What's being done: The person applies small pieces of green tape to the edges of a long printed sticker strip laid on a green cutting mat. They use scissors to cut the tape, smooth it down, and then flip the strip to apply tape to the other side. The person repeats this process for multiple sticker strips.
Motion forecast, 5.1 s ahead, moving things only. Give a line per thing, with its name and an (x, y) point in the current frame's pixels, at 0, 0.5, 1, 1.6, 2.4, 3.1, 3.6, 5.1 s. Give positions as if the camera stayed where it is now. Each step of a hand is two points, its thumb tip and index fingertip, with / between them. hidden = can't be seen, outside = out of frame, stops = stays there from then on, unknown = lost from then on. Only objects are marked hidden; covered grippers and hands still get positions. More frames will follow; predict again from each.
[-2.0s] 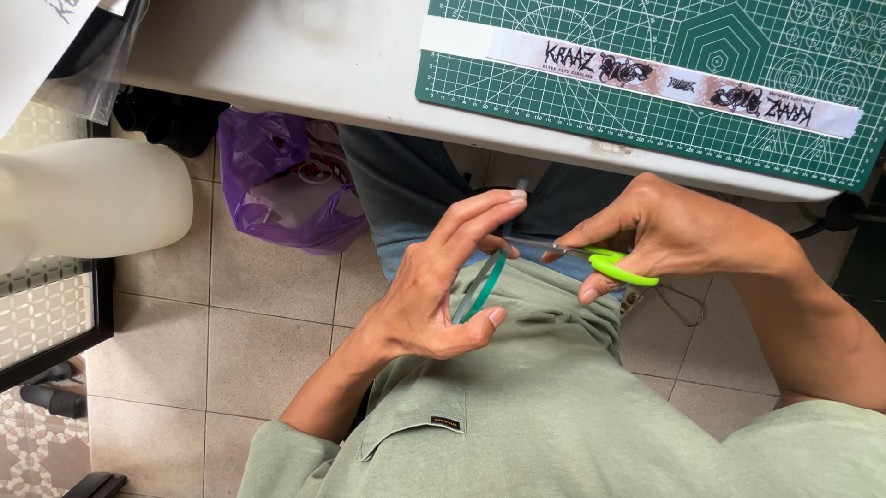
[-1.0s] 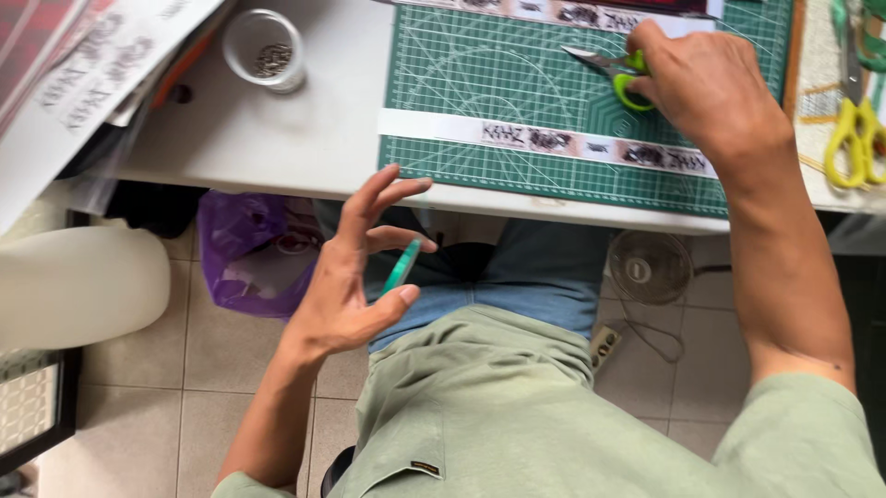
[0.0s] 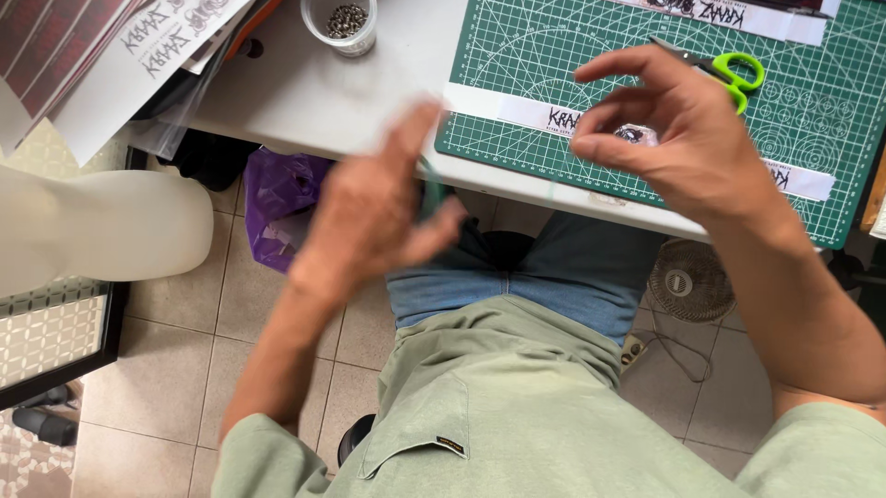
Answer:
roll of green tape: (431, 194) (364, 137) (355, 128) stops
left hand: (453, 203)/(428, 105) (419, 176)/(393, 73) (507, 199)/(483, 144) (507, 210)/(480, 149) (525, 213)/(499, 140) (522, 222)/(504, 143) (521, 221)/(503, 143) (519, 229)/(504, 149)
right hand: (580, 149)/(581, 83) (645, 169)/(656, 113) (676, 172)/(703, 141) (783, 238)/(858, 208) unknown

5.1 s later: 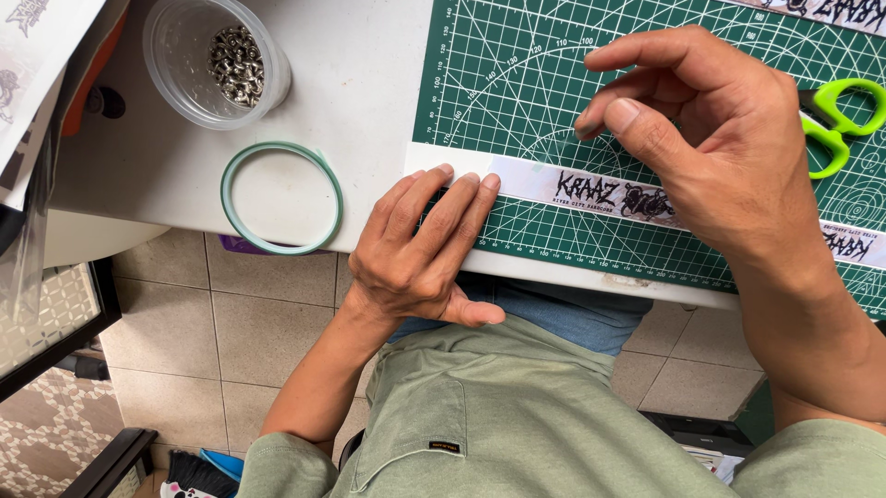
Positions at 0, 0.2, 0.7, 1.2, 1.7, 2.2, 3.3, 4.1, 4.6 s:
small piece of translucent green tape: hidden hidden (547, 164) (548, 189) (535, 191) (514, 178) (502, 159) stops
left hand: (511, 323)/(495, 185) (511, 324)/(495, 184) (498, 284)/(484, 196) (528, 219)/(520, 191) (516, 221)/(518, 212) (504, 208)/(508, 209) (498, 185)/(495, 207) (493, 183)/(488, 205) (492, 180)/(488, 206)
right hand: (608, 106)/(596, 61) (607, 106)/(595, 58) (602, 124)/(591, 76) (598, 152)/(581, 104) (555, 164)/(552, 122) (526, 144)/(516, 113) (506, 130)/(498, 85) (499, 120)/(489, 67) (501, 120)/(489, 63)

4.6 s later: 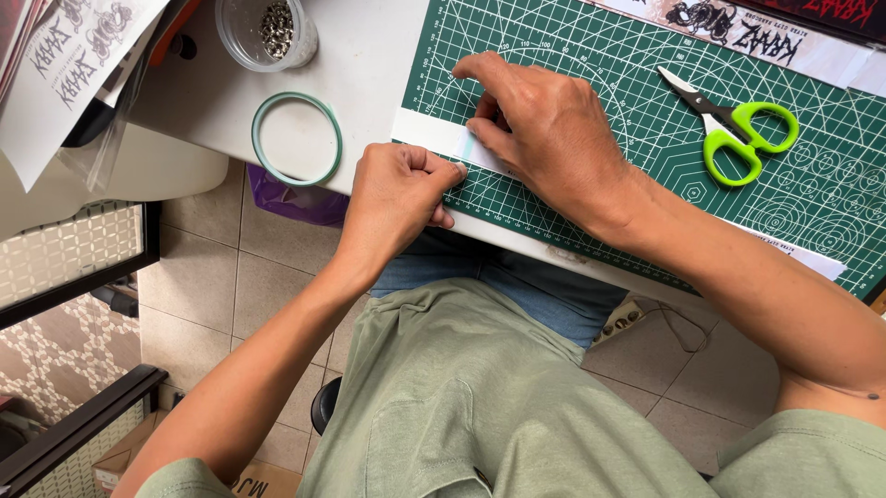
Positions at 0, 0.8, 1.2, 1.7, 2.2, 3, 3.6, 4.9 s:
left hand: (462, 168)/(457, 190) (465, 166)/(461, 185) (462, 171)/(463, 183) (435, 152)/(434, 164) (457, 131)/(448, 127) stops
right hand: (471, 119)/(460, 71) (471, 121)/(458, 55) (474, 125)/(478, 111) (474, 127)/(483, 115) (473, 127)/(482, 115) (483, 116)/(484, 105) (483, 153)/(475, 129) (501, 186)/(464, 149)

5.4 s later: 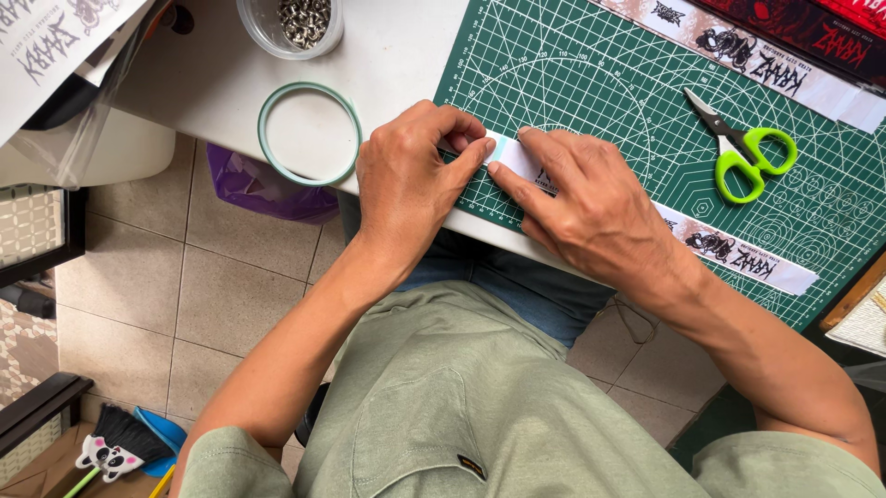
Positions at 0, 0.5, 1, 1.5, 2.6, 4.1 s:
left hand: (490, 141)/(479, 136) (491, 141)/(479, 136) (491, 141)/(479, 136) (490, 142)/(478, 136) (483, 145)/(473, 136) (473, 129)/(465, 129)
right hand: (528, 214)/(496, 165) (528, 212)/(494, 165) (537, 216)/(498, 167) (547, 198)/(509, 146) (572, 210)/(544, 173) (542, 387)/(527, 362)

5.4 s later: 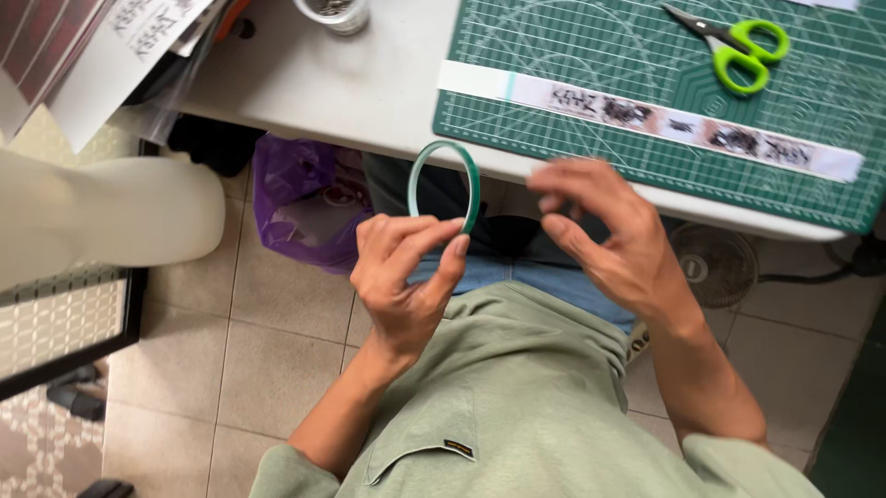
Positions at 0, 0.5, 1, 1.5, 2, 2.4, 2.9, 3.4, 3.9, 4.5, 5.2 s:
roll of green tape: (443, 191) (460, 216) (473, 228) (549, 282) (576, 306) (622, 268) (629, 230) (644, 203) (662, 206) (650, 206) (654, 201)
left hand: (462, 236)/(453, 221) (485, 268)/(478, 255) (495, 274)/(490, 262) (539, 280)/(537, 247) (597, 313)/(609, 281) (624, 302)/(621, 261) (637, 261)/(629, 267) (663, 219)/(636, 237) (666, 250)/(675, 235) (659, 238)/(654, 231) (666, 222)/(667, 219)
right hand: (544, 226)/(535, 188) (507, 238)/(499, 193) (524, 235)/(528, 222) (577, 258)/(583, 247) (663, 242)/(671, 233) (696, 180)/(698, 171) (684, 125)/(686, 110) (668, 102)/(677, 92) (667, 97)/(675, 91) (666, 97)/(674, 92) (663, 104)/(674, 93)

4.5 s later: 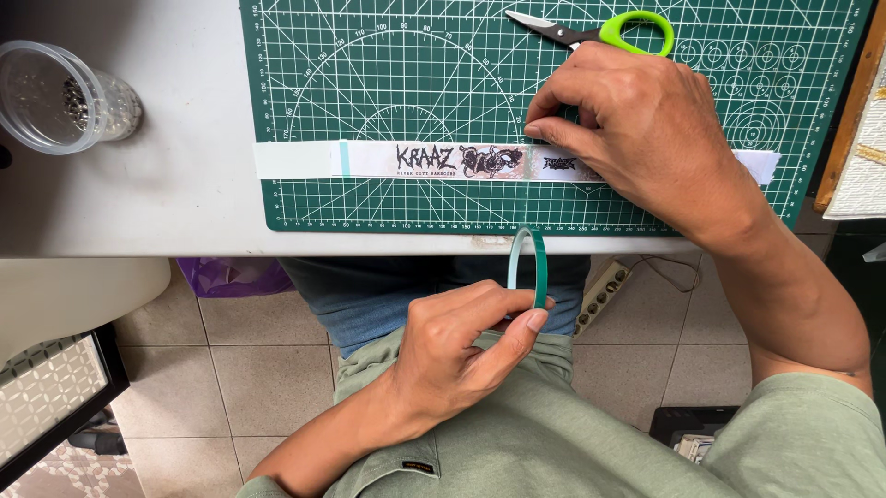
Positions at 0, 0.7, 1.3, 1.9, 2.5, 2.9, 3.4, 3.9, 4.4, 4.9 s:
left hand: (538, 316)/(536, 303) (541, 301)/(546, 288) (542, 300)/(548, 286) (547, 299)/(549, 286) (546, 296)/(548, 282) (545, 296)/(547, 282) (542, 291)/(544, 277) (543, 289)/(544, 273) (542, 287)/(544, 269) (541, 285)/(548, 266)
right hand: (532, 125)/(542, 115) (533, 131)/(544, 114) (535, 131)/(545, 115) (533, 131)/(543, 115) (529, 135)/(543, 119) (530, 138)/(539, 109) (533, 128)/(535, 99) (552, 175)/(543, 147) (555, 183)/(534, 148) (554, 181)/(532, 147)

